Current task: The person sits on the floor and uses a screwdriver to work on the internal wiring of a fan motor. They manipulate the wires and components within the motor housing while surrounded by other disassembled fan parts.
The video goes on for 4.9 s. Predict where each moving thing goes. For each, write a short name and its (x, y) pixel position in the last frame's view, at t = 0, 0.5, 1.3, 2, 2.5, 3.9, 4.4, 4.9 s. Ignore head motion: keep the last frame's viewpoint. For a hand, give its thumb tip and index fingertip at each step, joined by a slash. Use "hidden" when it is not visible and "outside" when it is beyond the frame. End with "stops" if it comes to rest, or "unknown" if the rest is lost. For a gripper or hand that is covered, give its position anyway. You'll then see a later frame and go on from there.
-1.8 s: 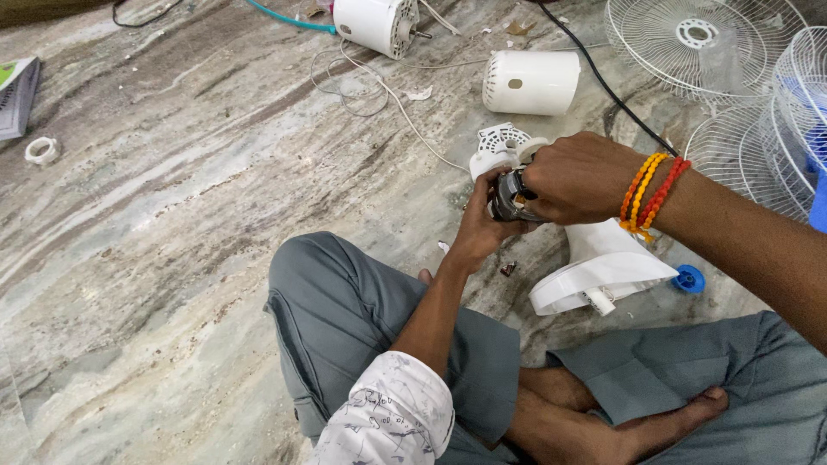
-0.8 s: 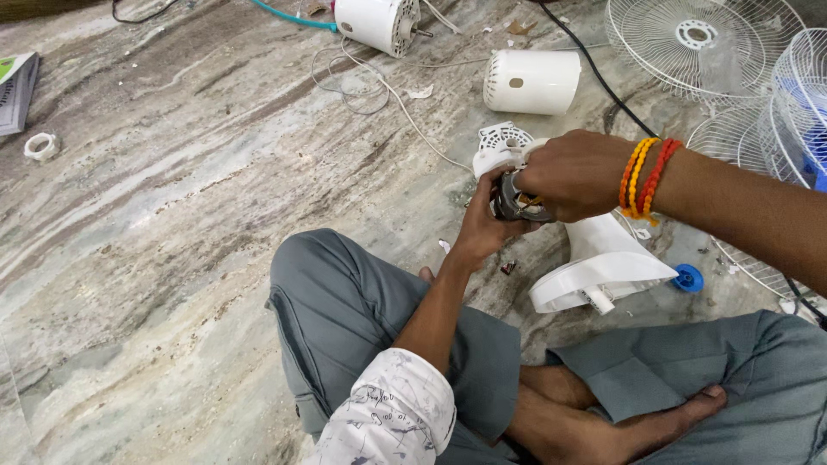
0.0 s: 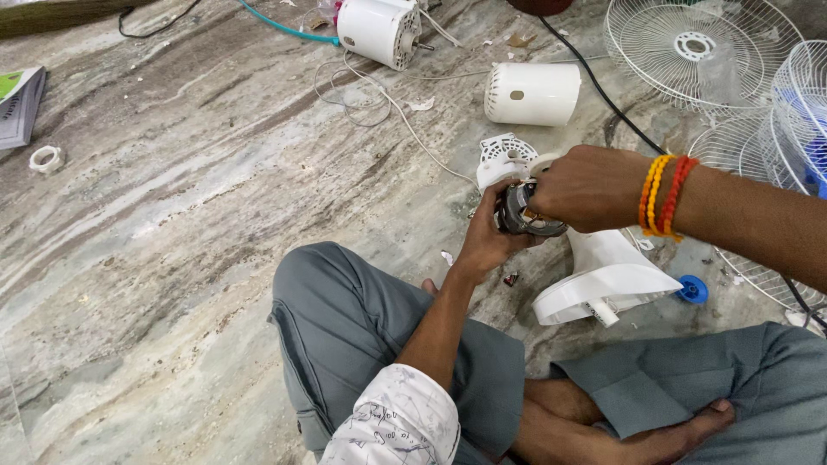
right hand: (565, 209)/(568, 207) (572, 219)/(564, 209) (561, 219)/(558, 212) (567, 210)/(546, 206) (555, 214)/(566, 207) (574, 205)/(568, 206) (550, 214)/(567, 204) (579, 208)/(588, 206)

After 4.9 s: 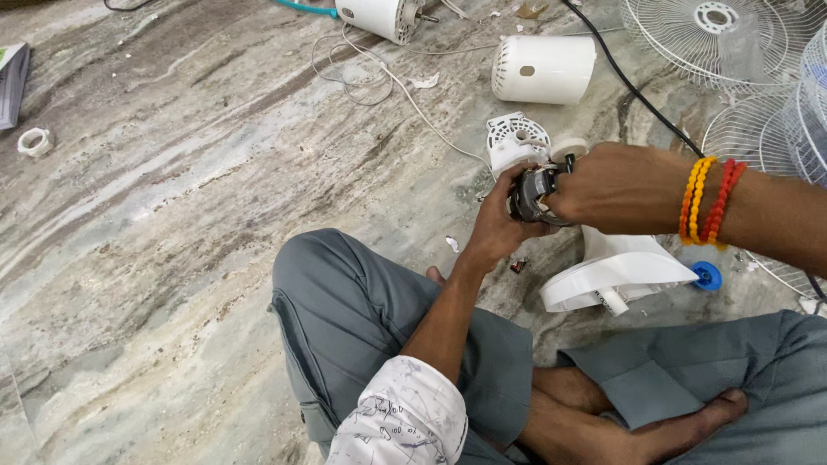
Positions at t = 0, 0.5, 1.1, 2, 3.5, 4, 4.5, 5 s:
right hand: (589, 199)/(598, 197) (559, 204)/(572, 190) (583, 207)/(586, 199) (593, 190)/(584, 187) (577, 192)/(570, 187) (575, 190)/(585, 185) (586, 198)/(574, 188) (592, 187)/(587, 189)

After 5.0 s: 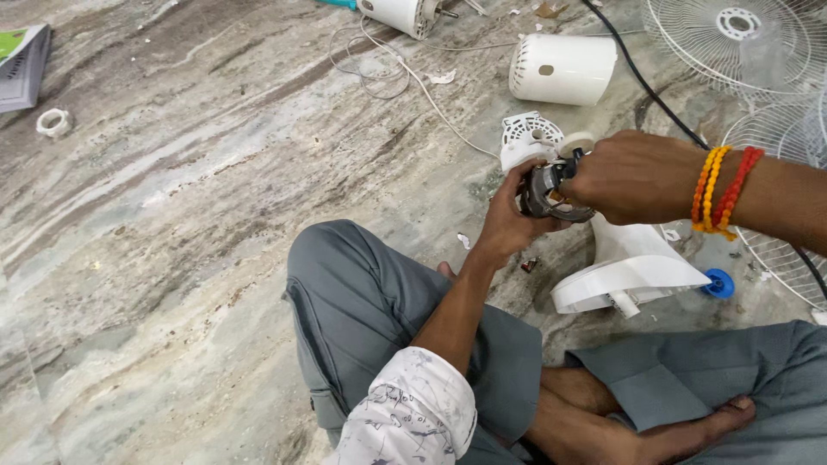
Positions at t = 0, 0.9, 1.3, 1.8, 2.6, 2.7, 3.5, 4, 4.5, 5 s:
right hand: (605, 189)/(600, 191) (599, 191)/(567, 182) (570, 188)/(592, 182) (597, 190)/(593, 188) (592, 197)/(597, 196) (583, 199)/(595, 191) (609, 194)/(589, 189) (583, 192)/(594, 189) (602, 191)/(580, 189) (583, 192)/(592, 194)

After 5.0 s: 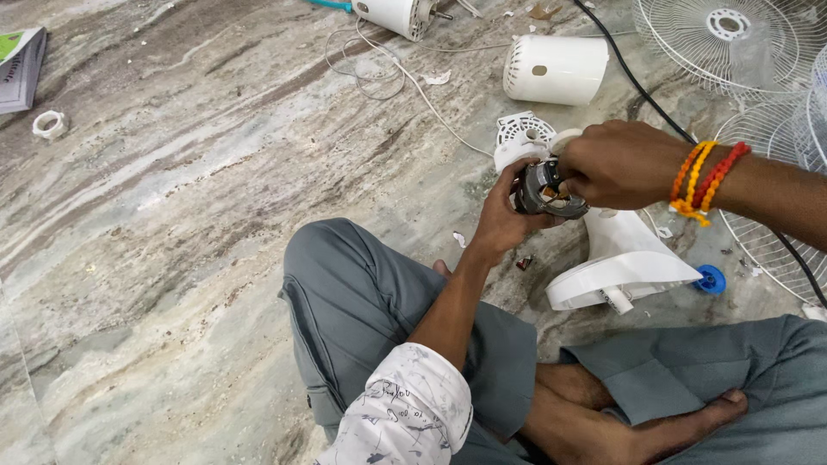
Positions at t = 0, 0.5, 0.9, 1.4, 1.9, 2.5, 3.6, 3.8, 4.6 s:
right hand: (579, 189)/(588, 191) (588, 191)/(581, 185) (573, 194)/(590, 185) (580, 195)/(590, 188) (591, 193)/(598, 183) (598, 193)/(576, 180) (597, 193)/(587, 186) (582, 191)/(591, 193) (587, 191)/(581, 184)

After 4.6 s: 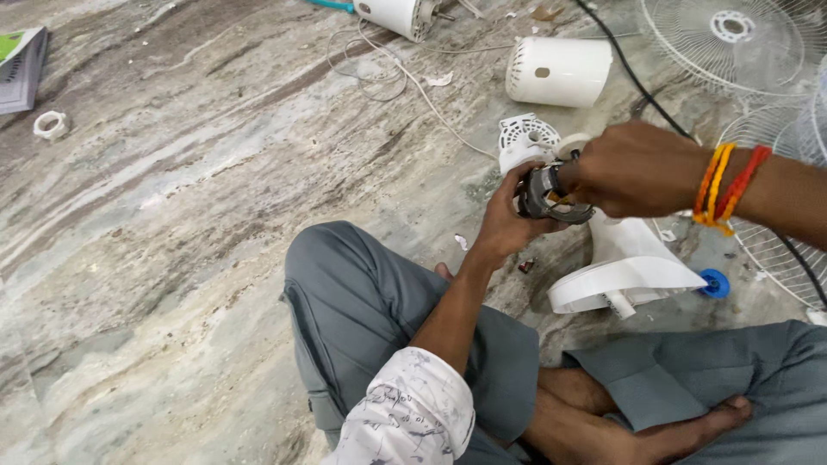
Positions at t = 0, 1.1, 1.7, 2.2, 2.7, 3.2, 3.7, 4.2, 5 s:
small yellow screwdriver: hidden hidden (567, 202) (570, 202) (574, 202) (578, 197) (583, 193) hidden hidden
right hand: (588, 196)/(582, 189) (575, 204)/(581, 198) (564, 196)/(600, 195) (609, 203)/(590, 195) (577, 194)/(599, 190) (601, 196)/(589, 194) (581, 207)/(599, 195) (598, 197)/(588, 189) (618, 202)/(594, 196)

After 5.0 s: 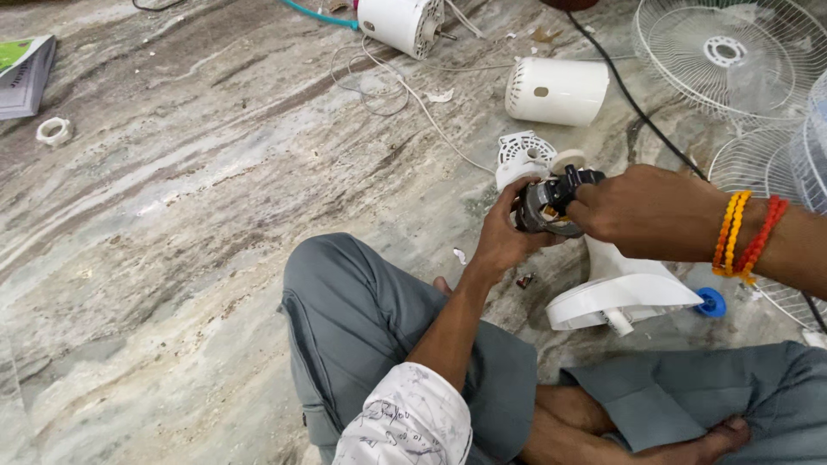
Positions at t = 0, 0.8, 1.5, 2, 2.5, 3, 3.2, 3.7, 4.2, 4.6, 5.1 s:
right hand: (613, 216)/(589, 211) (604, 219)/(599, 209) (590, 220)/(594, 210) (582, 212)/(596, 206) (612, 215)/(585, 203) (589, 211)/(598, 208) (581, 211)/(595, 205) (598, 232)/(587, 215) (589, 212)/(597, 213) (576, 222)/(597, 206) (600, 216)/(585, 205)

